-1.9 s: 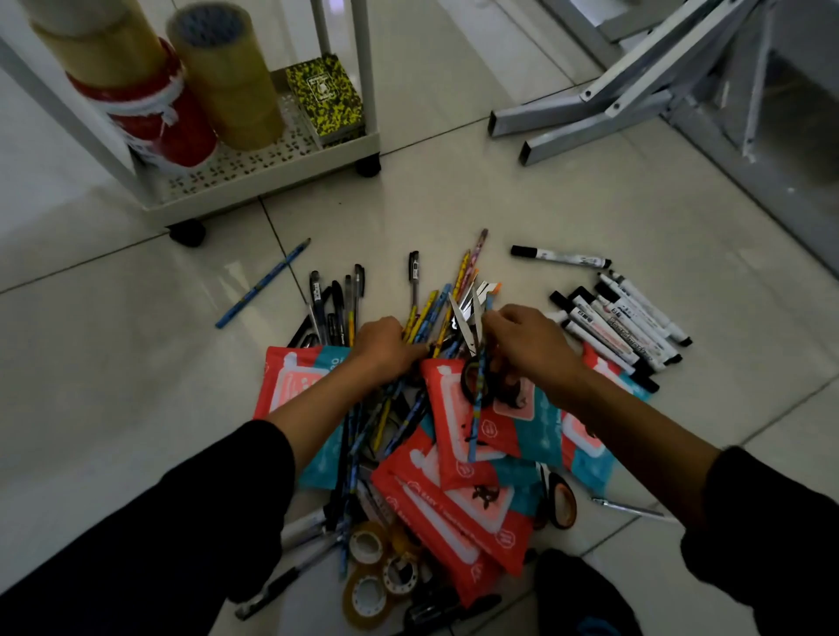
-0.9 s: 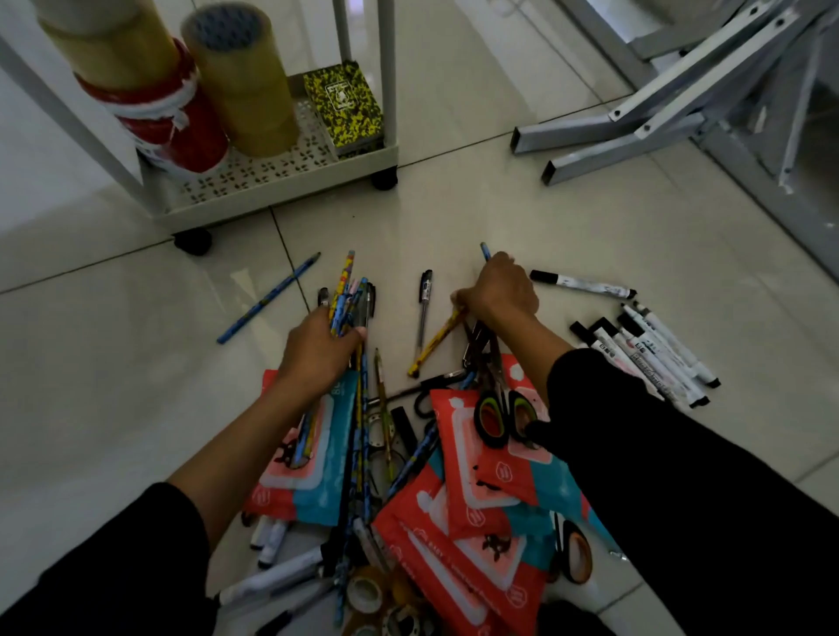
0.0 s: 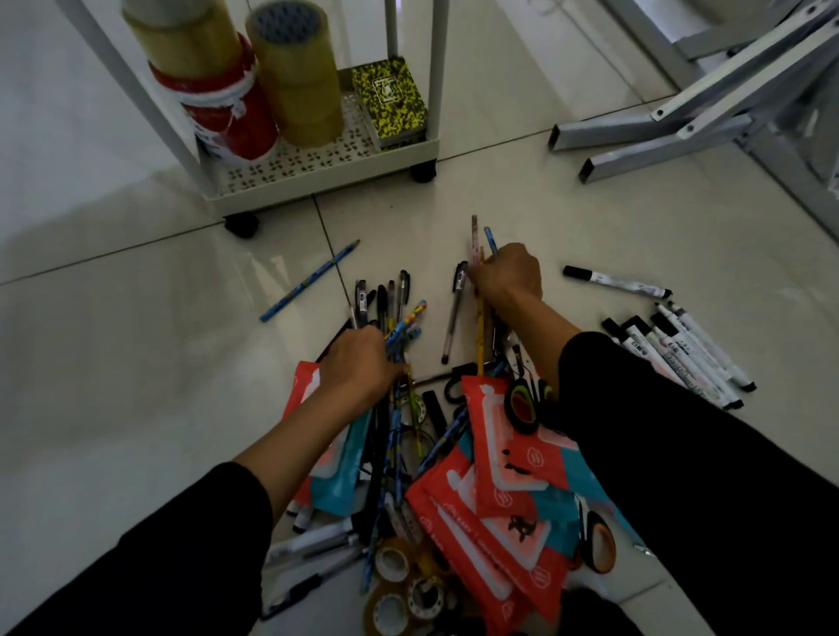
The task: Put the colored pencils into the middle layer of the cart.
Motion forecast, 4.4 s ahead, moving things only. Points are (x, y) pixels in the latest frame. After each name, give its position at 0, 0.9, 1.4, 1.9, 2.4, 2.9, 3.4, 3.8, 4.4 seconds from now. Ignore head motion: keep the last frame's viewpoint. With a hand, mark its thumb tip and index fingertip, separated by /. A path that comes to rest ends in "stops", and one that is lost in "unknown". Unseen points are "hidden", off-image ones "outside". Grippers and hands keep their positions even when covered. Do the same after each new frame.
bunch of colored pencils: (387, 348) (347, 332) (386, 407) (389, 411) (391, 406) (420, 374) (443, 385) (384, 289) (374, 206)
small bunch of colored pencils: (480, 295) (461, 339) (436, 338) (500, 376) (521, 384) (531, 379) (531, 379) (478, 301) (434, 190)
left hand: (408, 365)/(378, 362) (365, 326)/(365, 347) (416, 447)/(386, 447) (394, 442)/(368, 436) (399, 427)/(374, 405) (445, 393)/(406, 403) (456, 396)/(425, 409) (401, 280)/(409, 289) (406, 217)/(408, 213)
right hand: (466, 263)/(483, 268) (446, 313)/(440, 319) (424, 356)/(448, 352) (480, 341)/(482, 351) (504, 349)/(494, 365) (512, 338)/(501, 354) (512, 331)/(501, 346) (455, 279)/(446, 288) (410, 198)/(406, 203)

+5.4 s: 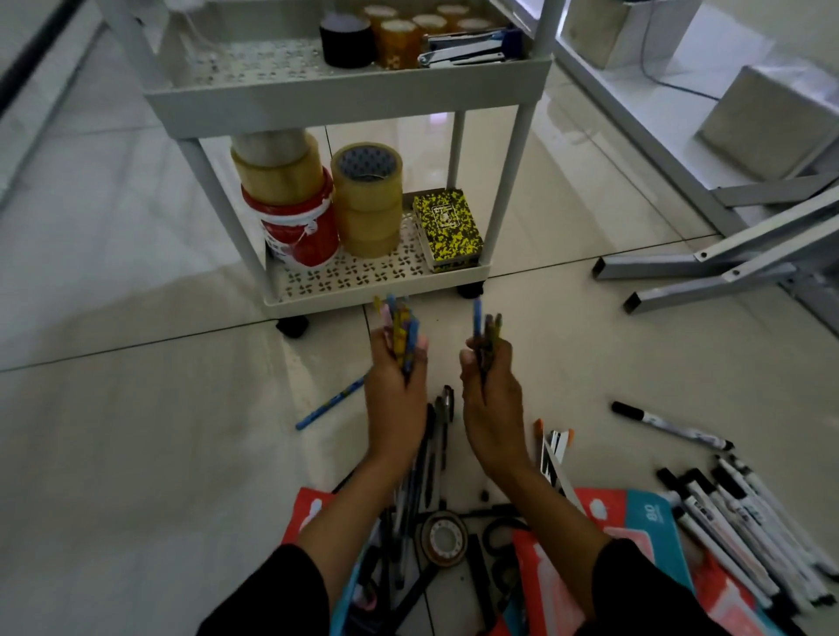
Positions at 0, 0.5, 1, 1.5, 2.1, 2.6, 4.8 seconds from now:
bunch of colored pencils: (401, 341) (268, 376) (261, 368) (272, 328) (292, 346) (301, 344) (266, 20)
small bunch of colored pencils: (485, 338) (361, 380) (354, 333) (349, 314) (360, 335) (358, 329) (288, 2)
blue pencil: (334, 400) (325, 404) (332, 321) hidden hidden hidden hidden
left hand: (418, 333)/(410, 307) (284, 363)/(279, 369) (281, 347)/(277, 355) (300, 310)/(280, 303) (316, 329)/(300, 316) (324, 337)/(311, 331) (290, 20)/(280, 42)
right hand: (460, 350)/(461, 350) (348, 381)/(342, 370) (343, 345)/(345, 339) (325, 315)/(328, 313) (330, 336)/(335, 331) (339, 343)/(334, 339) (297, 25)/(298, 41)

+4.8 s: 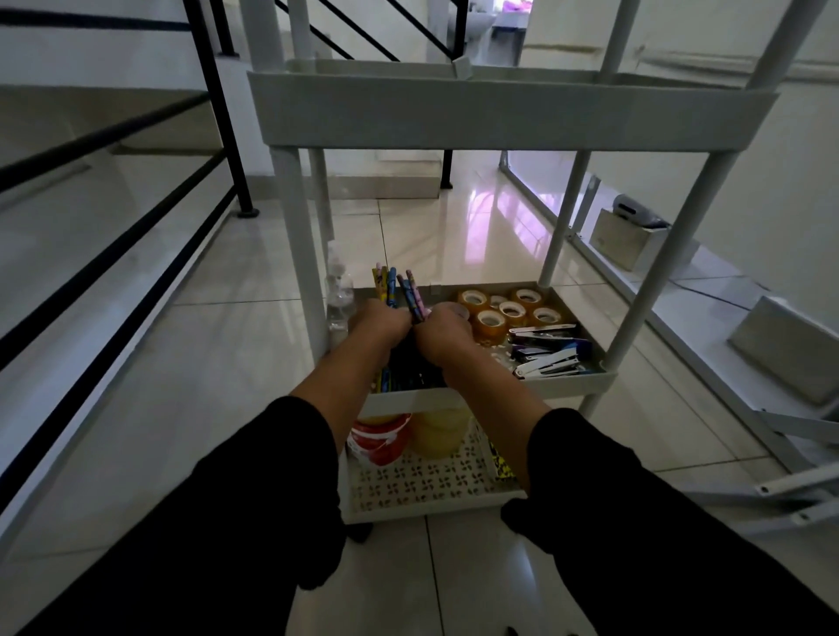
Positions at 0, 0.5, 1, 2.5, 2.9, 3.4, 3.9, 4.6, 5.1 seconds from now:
bunch of colored pencils: (396, 315) (402, 332) (397, 332) (398, 320) (398, 360) (413, 374) (401, 376) stops
left hand: (414, 316)/(400, 320) (403, 326)/(387, 326) (391, 324)/(380, 325) (336, 326)/(295, 304) (331, 339)/(321, 317) stops
right hand: (421, 325)/(417, 329) (417, 319)/(432, 320) (402, 318)/(416, 324) (396, 348)/(390, 311) (409, 380)/(382, 353) (398, 370)/(374, 360) (381, 377)/(361, 355) (377, 373)/(365, 371) (389, 359)/(374, 359)

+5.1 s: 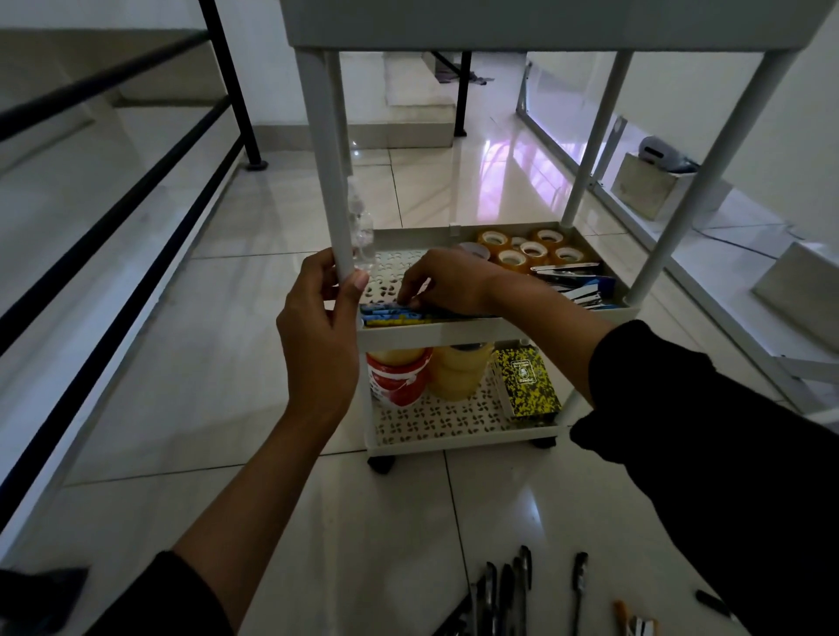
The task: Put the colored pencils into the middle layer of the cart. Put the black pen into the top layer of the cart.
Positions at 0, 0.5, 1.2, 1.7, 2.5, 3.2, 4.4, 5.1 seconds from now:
bunch of black pens: (518, 587) (518, 587) (518, 587) (518, 587) (518, 587) (518, 587) (510, 608) (508, 607)
clear pen with black cap: hidden hidden hidden hidden hidden hidden outside (471, 620)
left hand: (357, 272)/(349, 252) (358, 271)/(347, 253) (359, 273)/(346, 256) (358, 273)/(345, 257) (358, 273)/(347, 256) (354, 294)/(324, 271) (493, 617)/(462, 626) (499, 606)/(477, 613)
right hand: (411, 297)/(396, 297) (395, 303)/(390, 297) (426, 289)/(402, 282) (445, 295)/(424, 289) (448, 288)/(428, 286) (436, 301)/(427, 288) (518, 619)/(534, 613) (500, 614)/(525, 631)

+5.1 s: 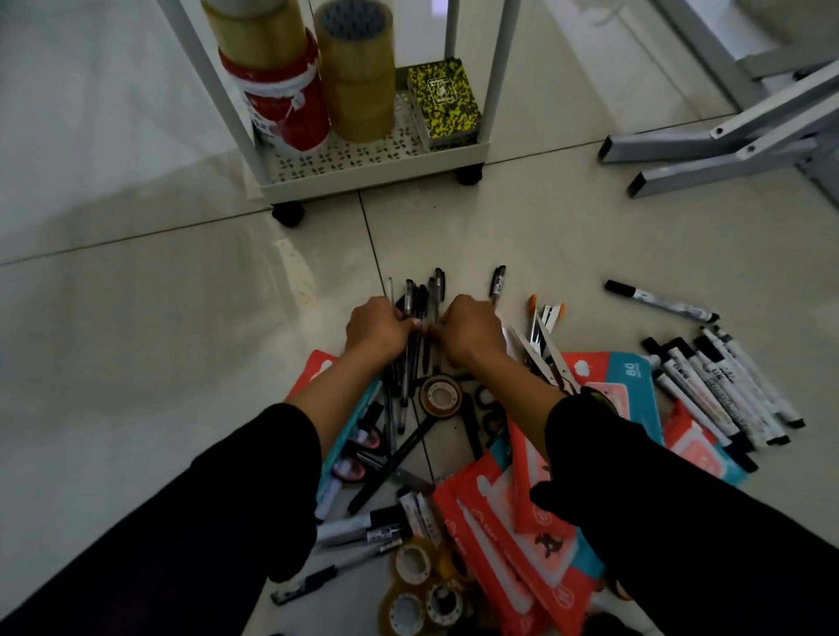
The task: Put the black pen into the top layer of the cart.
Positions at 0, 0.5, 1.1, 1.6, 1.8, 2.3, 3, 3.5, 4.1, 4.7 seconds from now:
bunch of black pens: (430, 321) (444, 318) (429, 320) (455, 302) (459, 302) (462, 299) (489, 257) (449, 288) (425, 323) (525, 260)
clear pen with black cap: (392, 330) (377, 319) (372, 304) (371, 326) (373, 324) (363, 297) (359, 328) (375, 332) (406, 346) (503, 294)
left hand: (417, 315)/(398, 327) (395, 300)/(394, 294) (390, 291)/(389, 273) (390, 311)/(394, 285) (381, 300)/(387, 295) (363, 275)/(372, 277) (413, 303)/(414, 320) (393, 271)/(417, 297) (417, 311)/(418, 317) (413, 318)/(399, 338)
right hand: (417, 319)/(442, 331) (430, 320)/(446, 330) (412, 304)/(404, 321) (438, 289)/(428, 289) (451, 281)/(433, 287) (454, 272)/(439, 278) (475, 265)/(472, 263) (444, 304)/(452, 304) (419, 341)/(411, 300) (510, 262)/(506, 281)

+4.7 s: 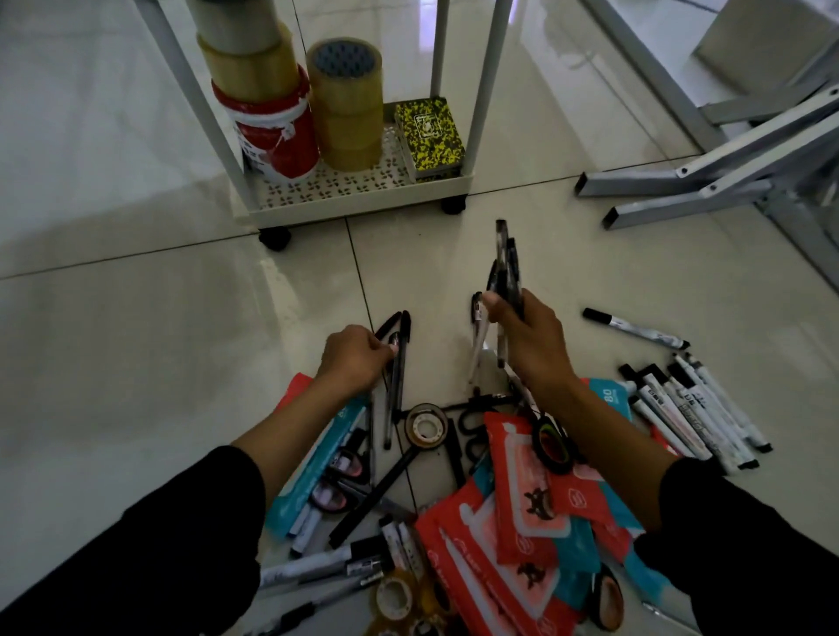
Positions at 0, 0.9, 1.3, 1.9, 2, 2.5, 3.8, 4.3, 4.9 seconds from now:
bunch of black pens: (506, 288) (565, 321) (590, 326) (550, 350) (545, 355) (576, 362) (408, 389) (358, 424) (324, 515)
black gel pen: (475, 334) (475, 334) (501, 312) (495, 375) (496, 377) (505, 363) (329, 447) (263, 613) (194, 616)
black capped pen: (389, 387) (421, 316) (480, 309) (477, 378) (478, 380) (487, 351) (326, 421) (261, 597) (202, 595)
black pen with rubber grip: (312, 608) (312, 608) (312, 608) (312, 608) (312, 608) (312, 608) (312, 608) (318, 597) (279, 573)
left hand: (397, 343)/(383, 363) (439, 299)/(419, 300) (482, 320)/(460, 312) (485, 404)/(466, 392) (482, 399)/(464, 388) (493, 372)/(470, 365) (369, 432)/(346, 439) (288, 634)/(278, 593) (246, 597)/(226, 591)
right hand: (492, 291)/(488, 308) (545, 313)/(548, 324) (577, 310)/(565, 335) (521, 382)/(549, 366) (518, 396)/(549, 370) (557, 395)/(578, 382) (405, 417)/(412, 424) (360, 465)/(369, 449) (342, 560)/(328, 511)

